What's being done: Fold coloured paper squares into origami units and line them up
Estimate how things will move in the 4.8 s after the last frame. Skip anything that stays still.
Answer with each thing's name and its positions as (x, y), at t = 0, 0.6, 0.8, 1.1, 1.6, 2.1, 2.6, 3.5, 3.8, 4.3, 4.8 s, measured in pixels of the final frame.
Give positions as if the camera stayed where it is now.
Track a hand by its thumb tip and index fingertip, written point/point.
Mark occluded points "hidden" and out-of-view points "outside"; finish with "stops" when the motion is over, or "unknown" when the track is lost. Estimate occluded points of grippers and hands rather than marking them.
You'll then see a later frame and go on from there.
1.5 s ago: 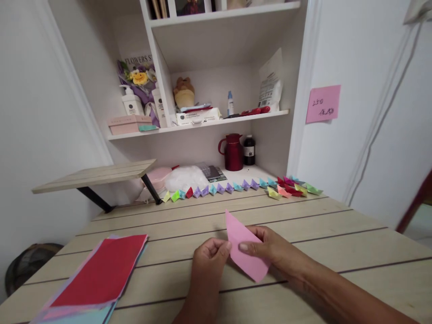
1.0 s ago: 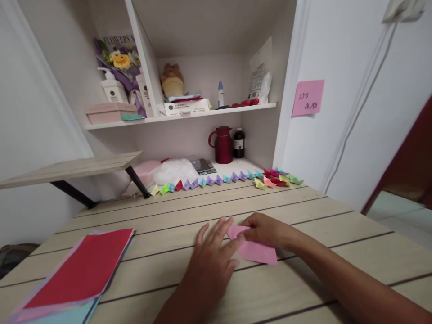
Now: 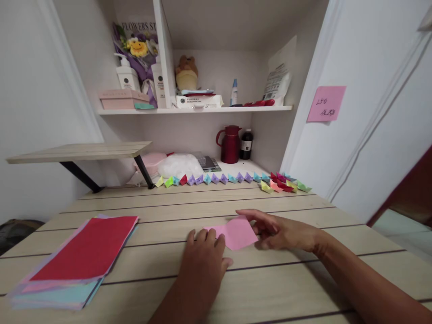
pink origami paper: (235, 234) (225, 233) (225, 232) (226, 234) (228, 237) (225, 236) stops
left hand: (228, 261)/(225, 238) (227, 265)/(231, 245) (226, 265)/(231, 248) (212, 270)/(231, 250) (205, 281)/(231, 254) (210, 283)/(228, 252) (214, 266)/(222, 251) (223, 272)/(232, 246) (222, 263)/(231, 246) (223, 264)/(230, 245) (212, 268)/(228, 249)
right hand: (264, 248)/(239, 214) (239, 235)/(235, 233) (234, 230)/(232, 228) (239, 235)/(232, 230) (240, 241)/(237, 242) (231, 237)/(240, 235) (232, 234)/(238, 232) (237, 233)/(229, 220) (243, 224)/(236, 212) (235, 234)/(230, 212) (247, 211)/(239, 208)

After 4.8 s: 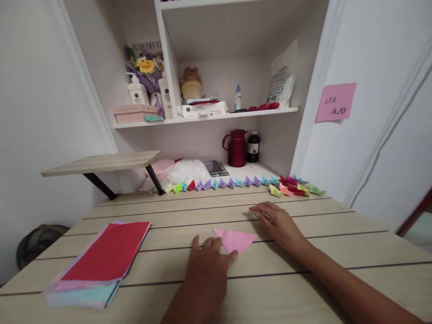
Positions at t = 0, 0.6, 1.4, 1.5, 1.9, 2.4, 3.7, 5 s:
pink origami paper: (236, 240) (236, 244) (232, 229) (233, 229) (234, 224) (246, 235) (247, 245) (248, 270)
left hand: (222, 275)/(238, 255) (220, 269)/(235, 260) (219, 223)/(224, 228) (221, 225)/(224, 229) (221, 226)/(217, 237) (228, 231)/(223, 250) (234, 235)/(230, 254) (230, 258)/(243, 262)
right hand: (256, 216)/(247, 213) (240, 247)/(241, 240) (235, 229)/(243, 230) (237, 227)/(244, 229) (243, 218)/(245, 221) (261, 208)/(248, 222) (251, 245)/(239, 213) (251, 258)/(243, 257)

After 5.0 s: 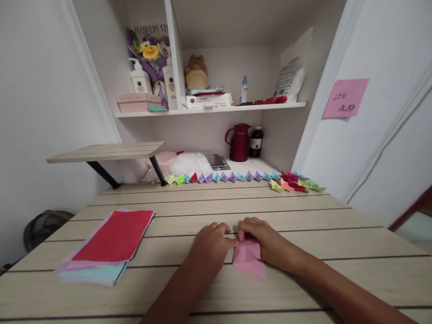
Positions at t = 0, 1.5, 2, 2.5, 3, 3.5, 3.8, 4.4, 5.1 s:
pink origami paper: (248, 257) (253, 262) (255, 265) (256, 265) (255, 263) (260, 265) (263, 266) (261, 266) (271, 318)
left hand: (230, 246)/(243, 249) (235, 254)/(243, 259) (242, 258)/(243, 273) (245, 260)/(244, 262) (232, 248)/(238, 235) (257, 284)/(261, 252) (255, 288)/(262, 256) (261, 307)/(261, 267) outside
right hand: (250, 246)/(243, 244) (265, 263)/(263, 265) (260, 250)/(267, 259) (259, 243)/(259, 249) (257, 243)/(261, 247) (261, 241)/(261, 243) (285, 237)/(269, 233) (285, 319)/(259, 266) outside/(270, 320)

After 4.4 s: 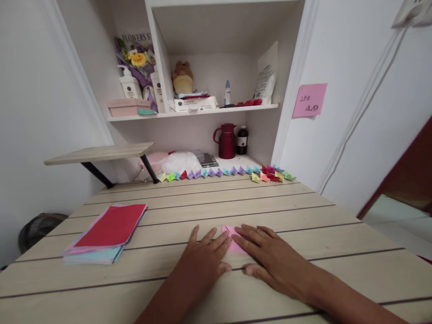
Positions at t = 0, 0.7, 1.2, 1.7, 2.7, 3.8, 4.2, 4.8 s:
pink origami paper: (234, 239) (236, 272) outside outside (230, 309) stops
left hand: (232, 268)/(235, 241) outside/(213, 298) outside/(203, 293) (238, 312)/(236, 318) outside/(228, 311) (212, 316)/outside (211, 304)/(211, 314) outside
right hand: (247, 273)/(233, 239) outside/(235, 273) outside outside/(255, 316) outside/(232, 303) (242, 319)/(244, 319) (240, 299)/(242, 311) (239, 301)/(244, 307)

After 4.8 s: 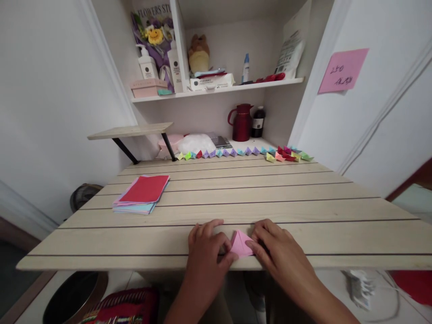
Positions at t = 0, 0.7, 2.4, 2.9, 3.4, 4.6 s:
pink origami paper: (241, 245) (241, 245) (242, 272) (254, 221) (245, 235) (241, 215)
left hand: (232, 258)/(231, 256) (230, 248)/(232, 254) (227, 277)/(233, 266) (236, 240)/(241, 224) (236, 226)/(239, 236) (238, 206)/(240, 207)
right hand: (250, 241)/(253, 246) (249, 241)/(253, 243) (263, 283)/(250, 274) (256, 233)/(261, 252) (259, 230)/(248, 241) (242, 216)/(242, 209)

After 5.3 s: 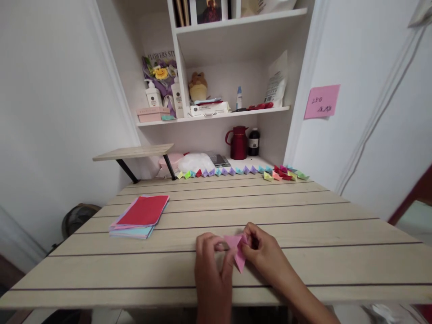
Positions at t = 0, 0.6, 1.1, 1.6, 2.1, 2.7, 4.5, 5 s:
pink origami paper: (237, 249) (238, 264) (238, 270) (236, 273) (239, 274) (239, 274) hidden (262, 301)
left hand: (226, 247)/(225, 242) (222, 267)/(230, 268) (229, 276)/(238, 272) (225, 278)/(234, 278) (227, 265)/(229, 263) (226, 261)/(224, 258) (214, 311)/(221, 292) (246, 296)/(250, 310)
right hand: (243, 245)/(248, 247) (249, 261)/(242, 262) (252, 272)/(241, 269) (249, 275)/(243, 278) (244, 262)/(245, 270) (242, 259)/(246, 264) unknown

